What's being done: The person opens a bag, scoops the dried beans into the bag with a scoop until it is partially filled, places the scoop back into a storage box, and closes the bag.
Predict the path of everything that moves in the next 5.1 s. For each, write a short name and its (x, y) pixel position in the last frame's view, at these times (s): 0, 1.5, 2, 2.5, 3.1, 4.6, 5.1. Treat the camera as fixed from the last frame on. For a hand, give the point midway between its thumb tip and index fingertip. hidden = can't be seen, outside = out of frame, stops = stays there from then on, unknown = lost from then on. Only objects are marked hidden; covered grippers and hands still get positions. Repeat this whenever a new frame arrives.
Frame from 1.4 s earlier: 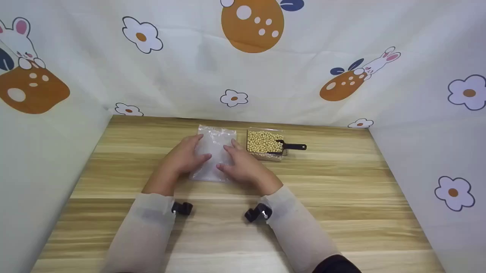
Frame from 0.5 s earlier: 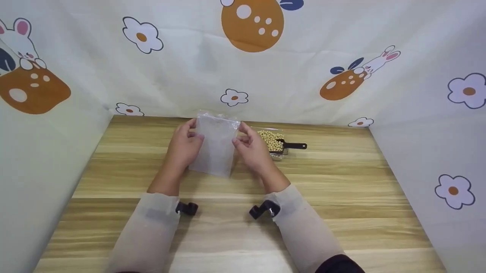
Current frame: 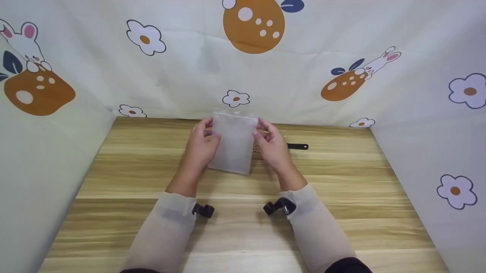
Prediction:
translucent plastic zip bag: (233, 143) (248, 146) (252, 151) (248, 151) (251, 154) stops
left hand: (213, 128) (229, 122) (241, 127) (248, 129) (253, 133) (257, 139) (254, 138)
right hand: (253, 127) (262, 130) (257, 134) (257, 131) (256, 132) (255, 136) (254, 137)

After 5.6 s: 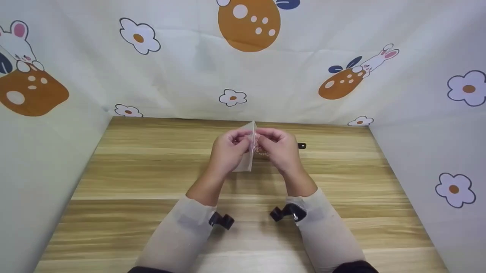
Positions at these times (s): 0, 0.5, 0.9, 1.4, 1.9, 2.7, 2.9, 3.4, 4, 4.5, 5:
translucent plastic zip bag: (248, 152) (248, 143) (249, 140) (244, 146) (246, 148) (256, 144) (256, 144) (254, 138) (245, 142) (249, 139) (245, 135)
left hand: (248, 138) (245, 137) (241, 135) (236, 134) (239, 136) (252, 142) (251, 141) (241, 134) (231, 129) stops
right hand: (253, 136) (257, 135) (262, 133) (266, 133) (268, 134) (268, 130) (267, 130) (266, 131) (268, 131) (265, 131) (269, 128)

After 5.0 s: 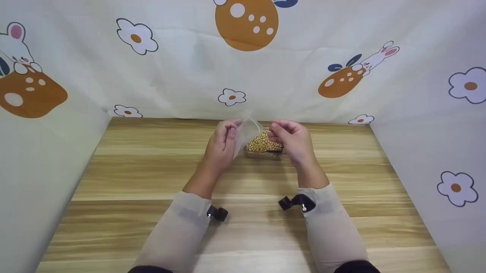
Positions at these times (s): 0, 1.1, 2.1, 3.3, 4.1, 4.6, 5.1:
black plastic scoop: (275, 151) (275, 151) (282, 144) (282, 144) (282, 143) (283, 141) (285, 139)
right hand: (268, 128) (286, 129) (285, 144) (282, 146) (284, 145) (287, 144) (290, 141)

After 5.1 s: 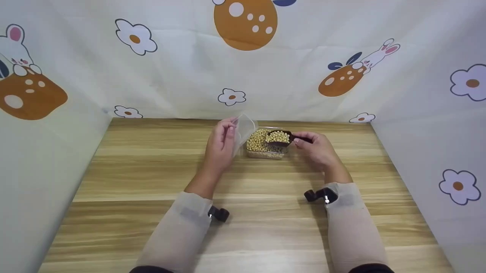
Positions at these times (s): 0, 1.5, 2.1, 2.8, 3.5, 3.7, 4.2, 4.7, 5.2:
black plastic scoop: (285, 138) (280, 121) (264, 116) (257, 114) (258, 116) (263, 114) (281, 119) (286, 132) (285, 141)
left hand: (231, 130) (231, 129) (229, 128) (226, 126) stops
right hand: (290, 140) (289, 124) (273, 116) (265, 112) (265, 115) (270, 114) (288, 121) (292, 134) (289, 140)

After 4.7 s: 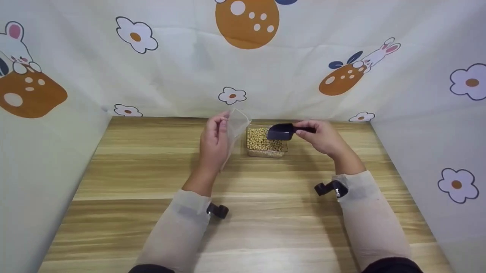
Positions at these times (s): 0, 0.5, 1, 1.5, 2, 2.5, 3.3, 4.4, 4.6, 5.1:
black plastic scoop: (286, 131) (286, 139) (283, 140) (282, 141) (280, 142) (278, 143) (276, 142) stops
right hand: (292, 132) (290, 139) (288, 140) (286, 142) (285, 144) (282, 146) (278, 146) (274, 146) stops

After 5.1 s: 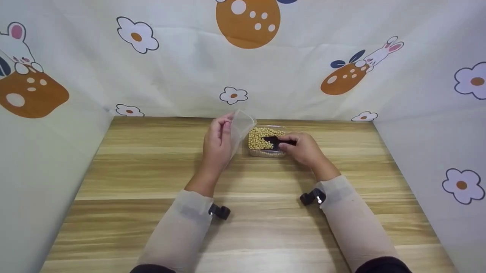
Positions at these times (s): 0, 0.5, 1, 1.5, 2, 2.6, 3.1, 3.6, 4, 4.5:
black plastic scoop: (275, 143) (277, 141) (280, 137) (286, 127) (279, 114) (265, 115) (260, 113) (262, 114) (266, 114) (284, 113)
right hand: (276, 144) (279, 143) (287, 139) (293, 129) (288, 116) (272, 114) (268, 111) (267, 113) (273, 114) (291, 114)

